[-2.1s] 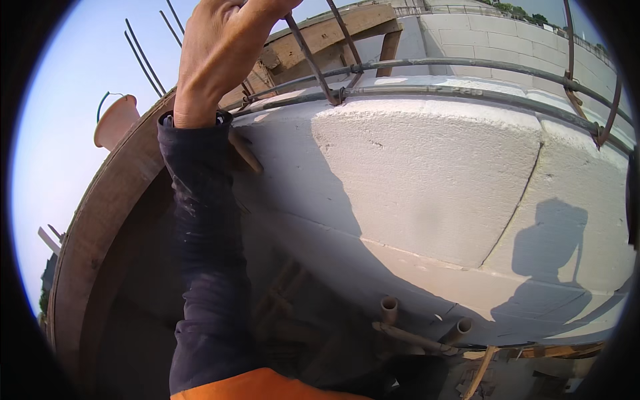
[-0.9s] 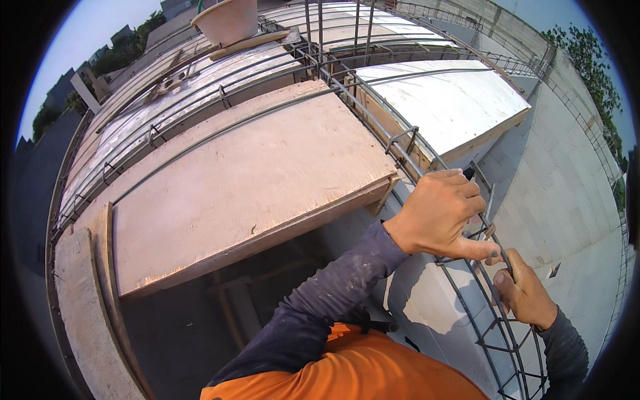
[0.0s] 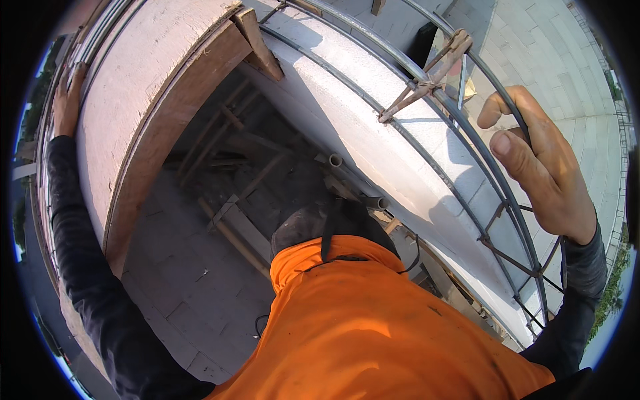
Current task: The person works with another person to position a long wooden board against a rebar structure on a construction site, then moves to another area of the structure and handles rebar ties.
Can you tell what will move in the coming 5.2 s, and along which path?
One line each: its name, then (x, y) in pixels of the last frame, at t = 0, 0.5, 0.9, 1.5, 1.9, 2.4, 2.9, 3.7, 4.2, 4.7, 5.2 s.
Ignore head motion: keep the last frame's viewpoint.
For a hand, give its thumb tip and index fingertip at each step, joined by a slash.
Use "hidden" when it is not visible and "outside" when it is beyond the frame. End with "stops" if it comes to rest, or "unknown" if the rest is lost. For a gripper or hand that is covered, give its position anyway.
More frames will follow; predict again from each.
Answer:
right hand: (501, 138)/(488, 101) (493, 142)/(489, 111) (508, 167)/(507, 157) (485, 155)/(481, 166) (483, 146)/(475, 158) (476, 156)/(468, 157) (476, 156)/(466, 166) (457, 138)/(474, 179) (454, 147)/(474, 181) (450, 165)/(466, 185) (448, 194)/(462, 167)

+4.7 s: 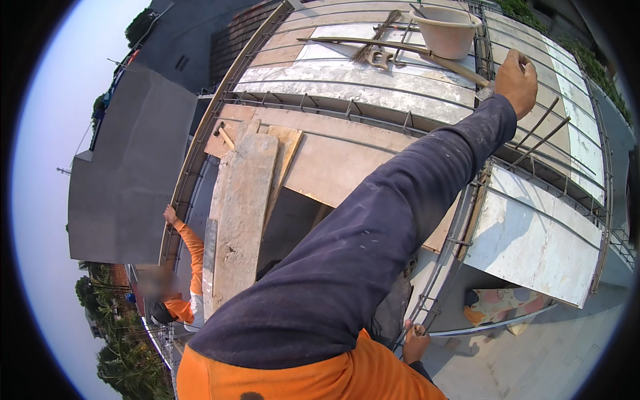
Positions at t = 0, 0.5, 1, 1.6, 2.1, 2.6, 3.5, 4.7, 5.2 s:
left hand: (535, 73)/(531, 67) (492, 74)/(494, 69) (491, 90)/(493, 87) (493, 90)/(490, 86) (483, 85)/(480, 81) (495, 89)/(491, 83) (487, 102)/(486, 86) (527, 56)/(515, 82) (524, 53)/(512, 82)
right hand: (414, 323)/(409, 332) (402, 323)/(413, 326) (403, 324)/(412, 333) (400, 323)/(407, 332) (398, 324)/(405, 335) (400, 321)/(407, 334) (398, 321)/(406, 334) (570, 88)/(548, 93) (564, 99)/(553, 116)

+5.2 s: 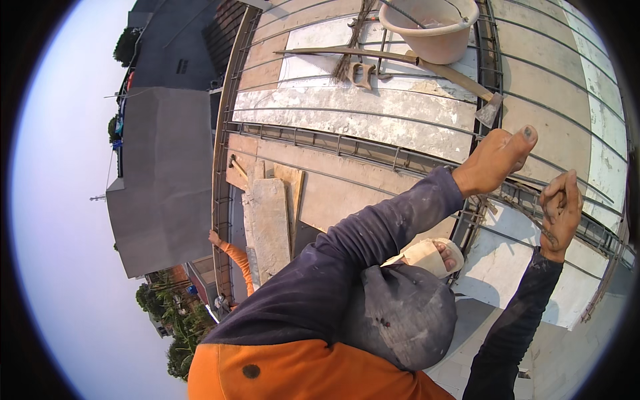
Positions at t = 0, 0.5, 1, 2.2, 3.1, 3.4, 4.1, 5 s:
left hand: (529, 129)/(502, 162) (422, 122)/(404, 95) (387, 139)/(363, 123) unknown
right hand: (577, 173)/(553, 194) (577, 179)/(555, 198) (563, 208)/(579, 181) (587, 184)/(572, 201) (568, 192)/(561, 187) (555, 207)/(570, 177) (558, 192)/(555, 184) (586, 209)/(561, 232)

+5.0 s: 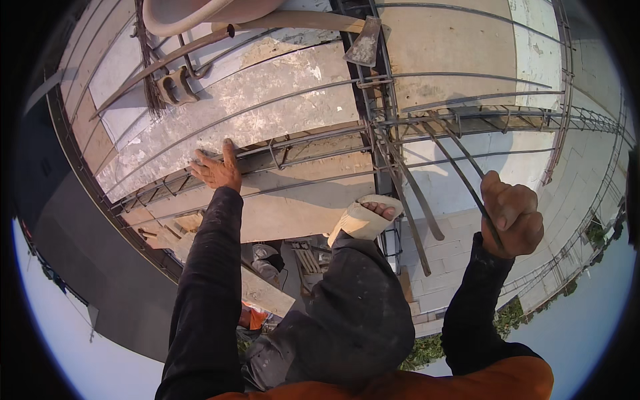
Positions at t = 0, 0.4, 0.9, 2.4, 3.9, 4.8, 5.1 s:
left hand: (229, 144)/(196, 151) (235, 140)/(200, 147) (282, 249)/(263, 233) (156, 377)/(164, 361) (56, 327)/(64, 324) (69, 316)/(72, 312) (126, 321)/(130, 318)
right hand: (541, 218)/(508, 224) (531, 199)/(502, 212) (480, 155)/(463, 148) (101, 352)/(136, 345) (30, 249)/(32, 239) (38, 219)/(39, 208) (62, 199)/(65, 189)

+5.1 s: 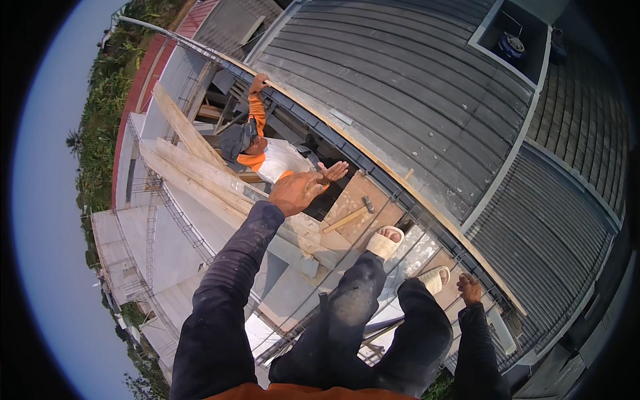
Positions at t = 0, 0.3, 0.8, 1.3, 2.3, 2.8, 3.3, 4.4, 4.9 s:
left hand: (319, 188)/(318, 175) (264, 114)/(255, 95) (283, 126)/(277, 109) (283, 124)/(275, 108) (407, 287)/(424, 271) (425, 262)/(437, 246) (424, 263)/(435, 248) (421, 271)/(434, 256) (420, 270)/(431, 257)
right hand: (461, 275)/(461, 274) (455, 227)/(466, 216) (452, 241)/(461, 228) (454, 240)/(462, 227) (453, 241)/(461, 228) (450, 241)/(459, 228) (455, 224)/(456, 225) (453, 223)/(456, 223) (451, 230)/(456, 224)

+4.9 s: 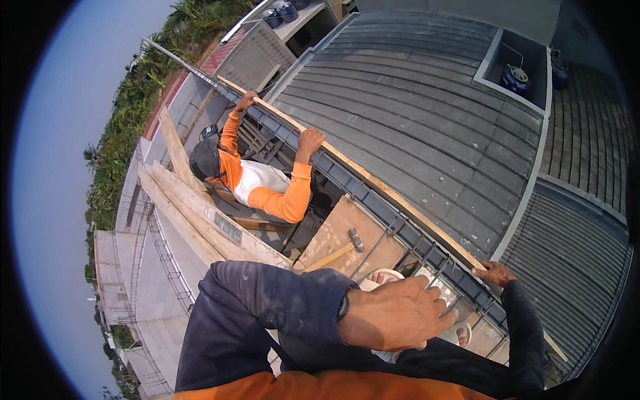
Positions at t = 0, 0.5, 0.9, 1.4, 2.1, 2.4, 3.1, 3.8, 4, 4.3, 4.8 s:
long wooden board: (374, 181) (374, 181) (374, 181) (447, 242) (433, 244) (428, 234) (401, 207) (384, 190) (386, 188) (387, 188) (404, 200)
left hand: (427, 335)/(449, 309) (426, 337)/(448, 311) (418, 339)/(448, 310) (422, 218)/(440, 203) (416, 223)/(421, 214) (418, 221)/(422, 213) (419, 225)/(425, 214) (346, 191)/(340, 176) (376, 190)/(372, 167) (401, 203)/(401, 188) (397, 195)/(398, 185)
right hand: (474, 271)/(478, 264) (479, 271)/(484, 259) (476, 270)/(480, 260) (474, 272)/(475, 265) (472, 275)/(476, 267) (494, 295)/(502, 281) (494, 298)/(500, 286) (501, 298)/(507, 287) (507, 293)/(513, 284) (505, 296)/(511, 288) (507, 291)/(514, 284)

